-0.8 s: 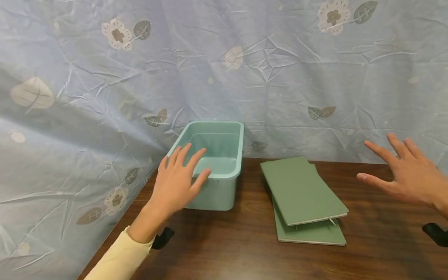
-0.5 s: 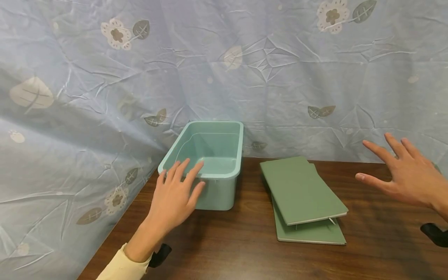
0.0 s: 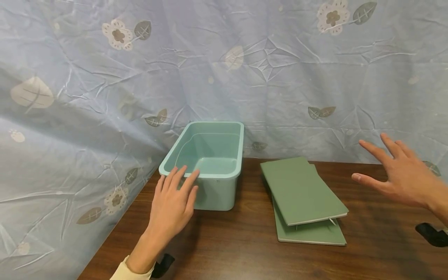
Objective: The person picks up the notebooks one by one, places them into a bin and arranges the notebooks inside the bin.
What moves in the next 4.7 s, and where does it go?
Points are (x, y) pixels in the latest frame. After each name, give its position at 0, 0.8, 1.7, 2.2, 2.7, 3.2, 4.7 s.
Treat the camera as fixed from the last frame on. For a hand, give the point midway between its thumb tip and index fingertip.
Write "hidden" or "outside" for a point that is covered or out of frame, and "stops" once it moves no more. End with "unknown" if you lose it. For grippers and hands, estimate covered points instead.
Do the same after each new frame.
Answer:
right hand: (346, 158) (320, 159) (285, 165) unknown

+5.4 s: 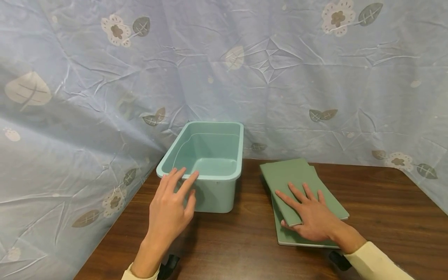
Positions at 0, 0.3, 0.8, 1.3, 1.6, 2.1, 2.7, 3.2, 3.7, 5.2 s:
large green notebook: (302, 191) (303, 190) (303, 185) (303, 183) (305, 181) (309, 174) (310, 157) (307, 146) (302, 133) (275, 132)
right hand: (269, 204) (271, 202) (280, 198) (284, 193) (289, 189) (292, 181) (298, 165) (296, 153) (292, 141) (260, 140)

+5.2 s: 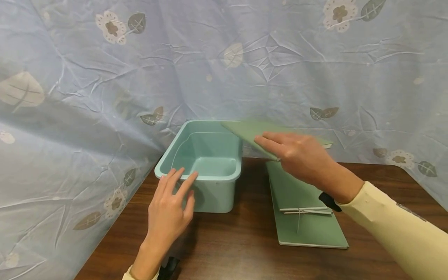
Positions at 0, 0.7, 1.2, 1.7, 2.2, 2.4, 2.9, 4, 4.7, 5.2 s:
large green notebook: (274, 134) (249, 147) (250, 145) (249, 144) (249, 145) (249, 145) (230, 153) (224, 158) stops
right hand: (259, 141) (237, 161) (246, 157) (251, 156) (253, 157) (253, 157) (251, 149) (253, 149) (255, 150) (258, 157)

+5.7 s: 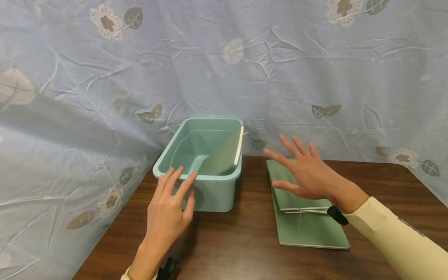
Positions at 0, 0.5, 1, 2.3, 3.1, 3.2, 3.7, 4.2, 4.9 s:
small green notebook: (296, 184) (296, 184) (296, 184) (296, 184) (296, 184) (296, 184) (294, 183) (294, 183) (288, 188)

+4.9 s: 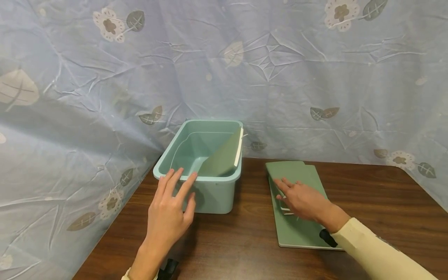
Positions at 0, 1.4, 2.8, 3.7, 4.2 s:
small green notebook: (295, 178) (285, 141) (289, 112) (280, 115) (267, 116)
right hand: (268, 187) (282, 146) (287, 114) (279, 117) (268, 121)

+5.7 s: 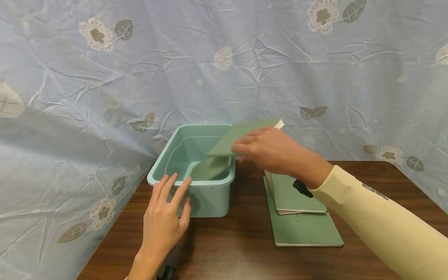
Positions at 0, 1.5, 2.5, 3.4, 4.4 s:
small green notebook: (242, 135) (239, 139) (205, 164) stops
right hand: (232, 158) (235, 158) (233, 147) (240, 148) (241, 143)

